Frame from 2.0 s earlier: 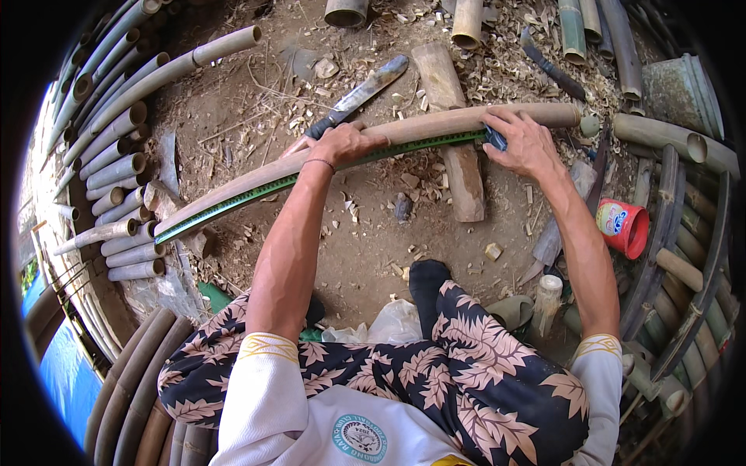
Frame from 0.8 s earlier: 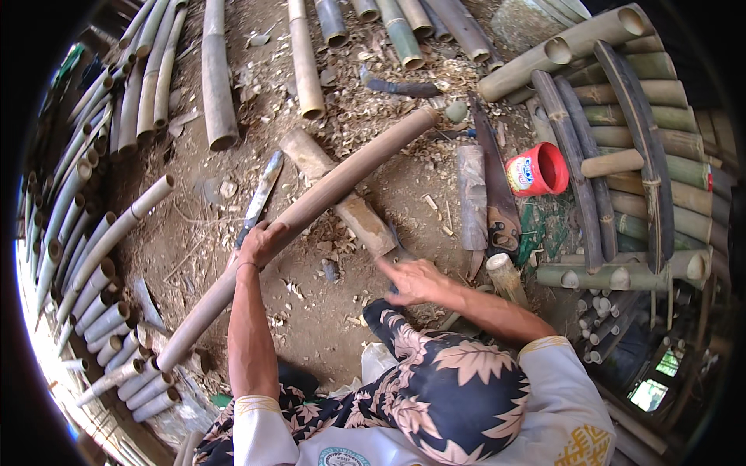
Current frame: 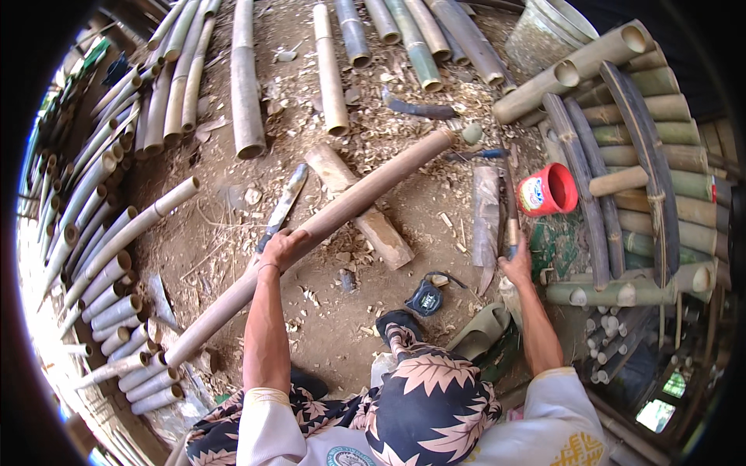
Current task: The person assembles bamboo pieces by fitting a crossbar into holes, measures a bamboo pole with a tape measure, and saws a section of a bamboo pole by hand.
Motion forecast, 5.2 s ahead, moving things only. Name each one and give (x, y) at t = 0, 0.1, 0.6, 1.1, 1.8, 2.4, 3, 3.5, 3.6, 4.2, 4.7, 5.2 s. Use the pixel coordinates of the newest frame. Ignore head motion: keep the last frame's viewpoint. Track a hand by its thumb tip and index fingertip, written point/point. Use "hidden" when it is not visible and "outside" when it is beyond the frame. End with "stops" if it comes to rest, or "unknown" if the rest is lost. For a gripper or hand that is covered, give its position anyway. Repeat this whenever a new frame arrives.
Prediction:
long brown bamboo pole: (309, 234) (306, 237) (303, 239) (308, 236) (352, 201) (353, 209) (337, 201) stops
hand saw with wooden and black handle: (511, 204) (514, 196) (339, 276) (328, 196) (453, 177) (443, 179) (400, 193) (386, 195) (390, 203) (396, 221) (391, 213) (384, 192)
left hand: (292, 242)/(304, 236) (293, 243)/(305, 237) (295, 242)/(308, 233) (311, 248)/(294, 231) (365, 210)/(357, 181) (354, 179)/(316, 185) (357, 201)/(330, 189) (349, 190)/(323, 195) (349, 191)/(323, 198) (338, 188)/(321, 199) stops
right hand: (506, 255)/(522, 228) (515, 248)/(529, 227) (401, 332)/(402, 303) (377, 282)/(383, 231) (492, 275)/(500, 236) (482, 278)/(485, 246) (459, 288)/(460, 253) (457, 301)/(455, 268) (467, 314)/(465, 283) (470, 325)/(469, 294) (466, 317)/(466, 287) (448, 296)/(445, 266)

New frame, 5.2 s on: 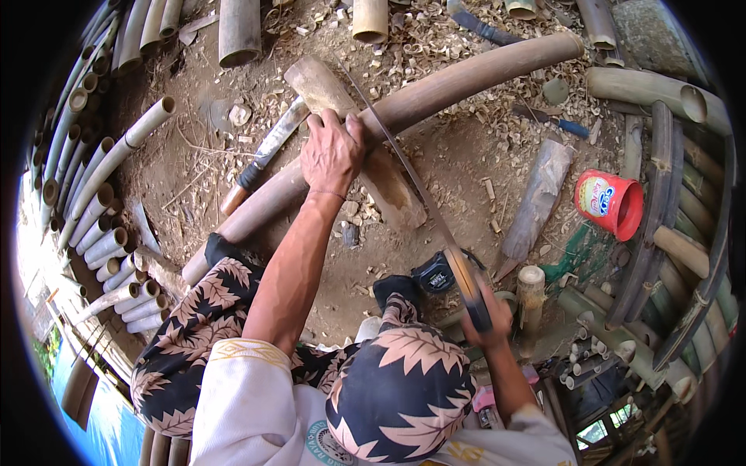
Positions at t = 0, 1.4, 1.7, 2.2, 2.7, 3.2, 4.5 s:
long brown bamboo pole: (361, 130) (376, 122) (381, 135) (383, 138) (383, 140) (381, 138) (198, 190)
hand saw with wooden and black handle: (429, 204) (399, 116) (426, 178) (447, 230) (450, 237) (456, 232) (457, 180)
left hand: (356, 116)/(335, 122) (437, 103)/(421, 80) (449, 133)/(431, 103) (440, 125)/(424, 106) (447, 130)/(425, 94) (440, 125)/(424, 91) (289, 175)/(302, 134)
right hand: (463, 298)/(474, 265) (437, 229)/(444, 187) (455, 283)/(464, 247) (469, 335)/(481, 304) (469, 329)/(481, 299) (474, 327)/(485, 297) (492, 253)/(507, 219)

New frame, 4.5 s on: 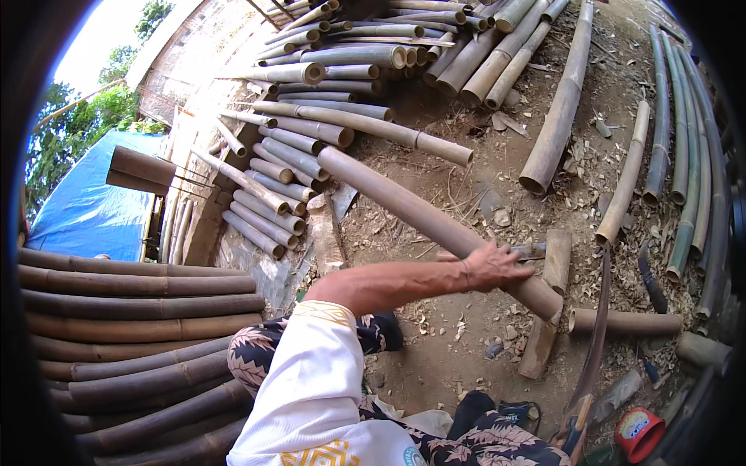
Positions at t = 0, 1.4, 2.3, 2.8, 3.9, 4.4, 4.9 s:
black and blue tape measure: (515, 416) (515, 416) (522, 376) (600, 314) (562, 380) (557, 393) (557, 393)
hand saw with wooden and black handle: (593, 355) (632, 401) (624, 408) stops
short dark brown bamboo section: (626, 323) (600, 340) (497, 288) (503, 286) (504, 281) (537, 367) (594, 396)
left hand: (502, 282)/(532, 268) (549, 359)/(551, 332) (518, 371)/(515, 364) (407, 263)/(407, 268) (480, 286)/(501, 261) (511, 318)/(544, 322) (586, 348)/(617, 354)
right hand: (564, 416)/(585, 401) (563, 447)/(591, 437) (508, 384)/(523, 359) (590, 320)/(602, 299) (545, 383)/(577, 373) (528, 420)/(559, 412) outside

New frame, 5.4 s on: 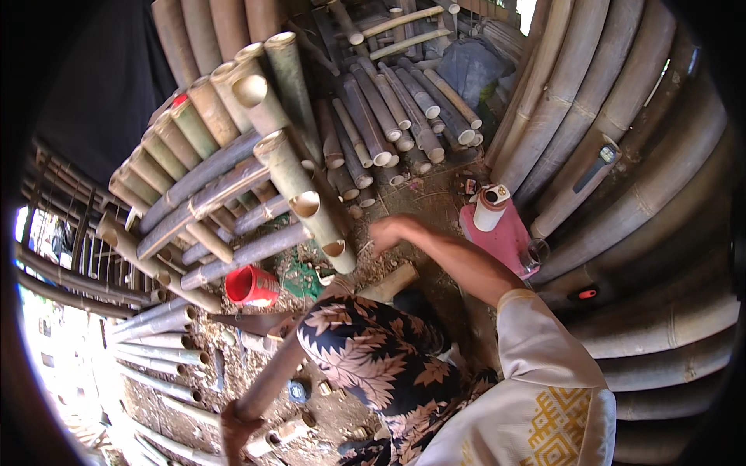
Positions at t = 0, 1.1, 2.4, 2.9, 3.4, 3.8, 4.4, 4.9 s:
short dark brown bamboo section: (274, 373) (371, 217) (342, 326) (282, 372) (241, 443) (292, 456) (301, 456) (303, 456)
short brown bamboo tube: hidden (433, 137) (356, 283) (356, 283) (356, 283) (356, 283) (343, 295) hidden
short pale brown bamboo tube: hidden hidden hidden (390, 131) (305, 312) (266, 398) (257, 408) (257, 408)
left hand: (263, 423)/(245, 406) (371, 160)/(390, 177) (352, 377)/(332, 372) (295, 422)/(282, 409) (257, 462)/outside outside outside (341, 464)/outside
right hand: (374, 256)/(380, 246) (402, 159)/(411, 142) (341, 176)/(330, 149) (440, 140)/(433, 136) (314, 274)/(286, 284) (293, 389)/(270, 395) (368, 279)/(354, 258) (377, 102)/(388, 88)

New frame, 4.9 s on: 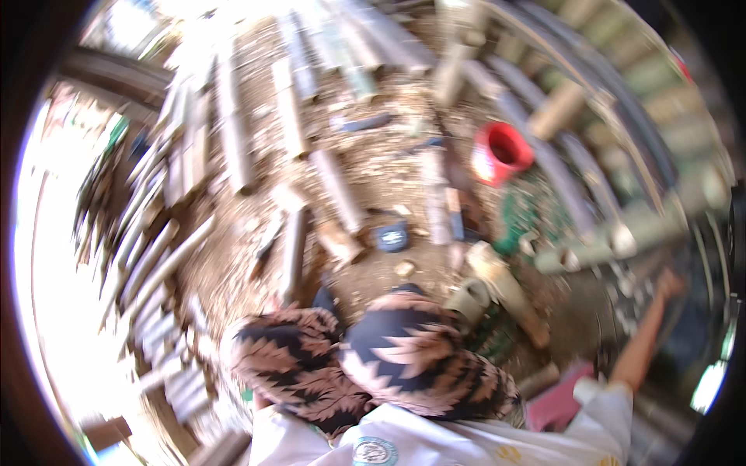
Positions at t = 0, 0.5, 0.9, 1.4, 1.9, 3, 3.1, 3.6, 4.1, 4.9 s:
black and blue tape measure: (392, 238) (392, 238) (392, 238) (389, 246) (317, 279) (323, 223) (324, 224) (325, 225) (373, 272) (388, 244)
hand saw with wooden and black handle: (455, 181) (455, 181) (455, 181) (455, 181) (455, 181) (455, 181) (455, 181) (455, 181) (455, 181) (441, 166)
short dark brown bamboo section: (293, 256) (295, 270) (266, 293) (289, 241) (287, 268) (294, 265) stops
left hand: (300, 300)/(279, 287) (305, 293)/(296, 282) (273, 291)/(281, 287) (292, 279)/(281, 257) (311, 279)/(319, 279) (305, 235)/(304, 241) (315, 232)/(307, 239) stops
right hand: (677, 265)/(686, 274) (385, 285)/(381, 255) (349, 269)/(343, 234) (401, 263)/(381, 238) (319, 283)/(317, 270) (328, 230)/(318, 217) (328, 230)/(319, 217) (328, 231)/(320, 218) (374, 284)/(367, 262) (460, 218)/(470, 201)

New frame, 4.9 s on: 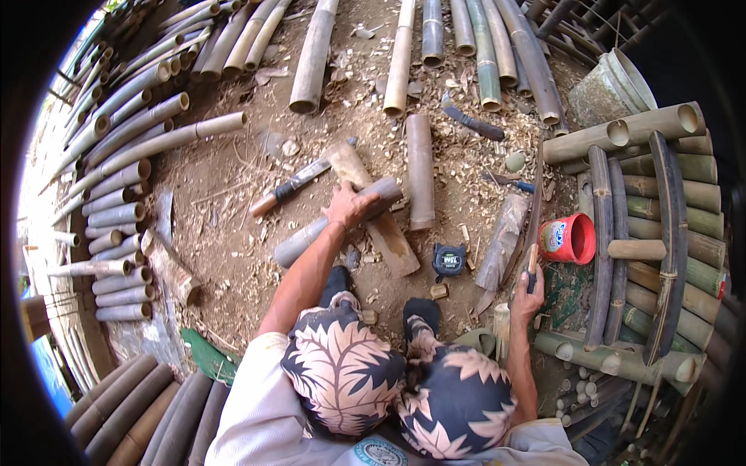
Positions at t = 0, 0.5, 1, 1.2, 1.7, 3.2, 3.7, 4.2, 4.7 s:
hand saw with wooden and black handle: (535, 221) (417, 259) (494, 152) (488, 175) (443, 241) (422, 258) (411, 227) (416, 232) (404, 207)
short dark brown bamboo section: (338, 221) (334, 222) (347, 214) (349, 214) (363, 209) (358, 195) (360, 193) (357, 210) (357, 210)
tan notched bamboo support block: (374, 210) (374, 210) (374, 210) (374, 210) (374, 210) (374, 210) (374, 210) (389, 229) (379, 214)
left hand: (377, 198)/(351, 190) (375, 200)/(354, 192) (372, 222)/(358, 189) (375, 224)/(362, 187) (388, 199)/(371, 181) (379, 192)/(357, 195) (376, 189)/(358, 194) (381, 199)/(354, 206) (282, 195)/(277, 188)
right hand: (521, 276)/(535, 267) (458, 334)/(466, 311) (489, 274)/(522, 220) (500, 288)/(521, 250) (465, 318)/(479, 289) (453, 333)/(461, 305) (444, 313)/(452, 282) (441, 312)/(451, 281) (435, 284)/(443, 251)

